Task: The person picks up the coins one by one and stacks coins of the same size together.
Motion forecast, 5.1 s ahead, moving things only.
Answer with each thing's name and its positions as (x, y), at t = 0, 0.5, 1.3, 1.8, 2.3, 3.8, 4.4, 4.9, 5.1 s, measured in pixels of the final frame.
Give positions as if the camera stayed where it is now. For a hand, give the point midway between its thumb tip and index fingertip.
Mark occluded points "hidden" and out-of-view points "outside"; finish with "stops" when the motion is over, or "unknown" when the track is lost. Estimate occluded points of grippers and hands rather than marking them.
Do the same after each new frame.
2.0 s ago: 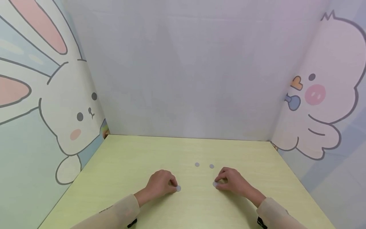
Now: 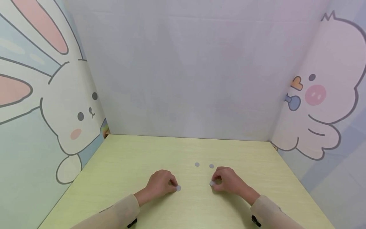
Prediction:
large silver coin: (212, 184) (203, 183) (186, 186) (182, 186) (180, 187) stops
right hand: (214, 186) (205, 186) (187, 189) (182, 190) stops

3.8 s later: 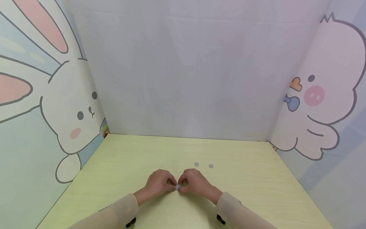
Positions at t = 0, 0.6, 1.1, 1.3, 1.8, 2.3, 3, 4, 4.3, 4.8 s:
right hand: (178, 189) (181, 190) (180, 190) (179, 190) (179, 190) (178, 191) (178, 191) (179, 191) (181, 191) (189, 187)

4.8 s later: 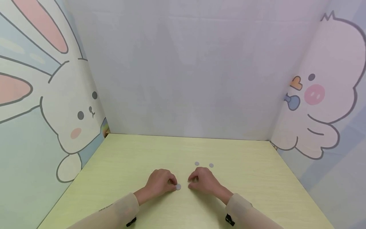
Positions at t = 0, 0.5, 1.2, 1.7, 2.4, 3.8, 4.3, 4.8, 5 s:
small silver coin: (197, 163) (197, 163) (197, 163) (197, 163) (197, 165) (200, 175) (202, 179) (204, 181) (204, 182)
right hand: (189, 186) (197, 170) (197, 166) (197, 165) (197, 167) (201, 177) (203, 181) (204, 184) (205, 184)

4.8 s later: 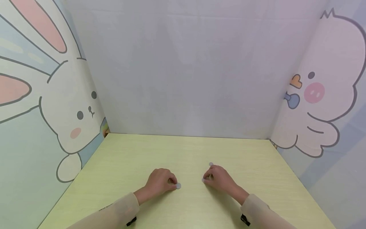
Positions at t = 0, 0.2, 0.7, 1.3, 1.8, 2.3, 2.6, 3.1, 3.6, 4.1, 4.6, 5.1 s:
left hand: (177, 188) (177, 189) (177, 189) (177, 189) (176, 189) (176, 189) (177, 188) (184, 186) (197, 185) (202, 185) (204, 187) (205, 187)

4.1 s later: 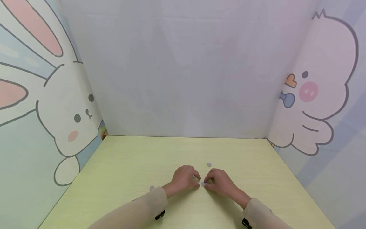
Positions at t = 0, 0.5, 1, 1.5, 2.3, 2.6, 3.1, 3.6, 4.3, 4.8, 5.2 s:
small silver coin: (209, 165) (209, 165) (209, 165) (209, 165) (209, 165) (209, 165) (209, 163) (209, 164) (210, 166) (211, 169) (211, 176)
right hand: (205, 187) (206, 187) (205, 187) (206, 187) (214, 168) (212, 166) (210, 166) (210, 166) (212, 169) (213, 172) (213, 178)

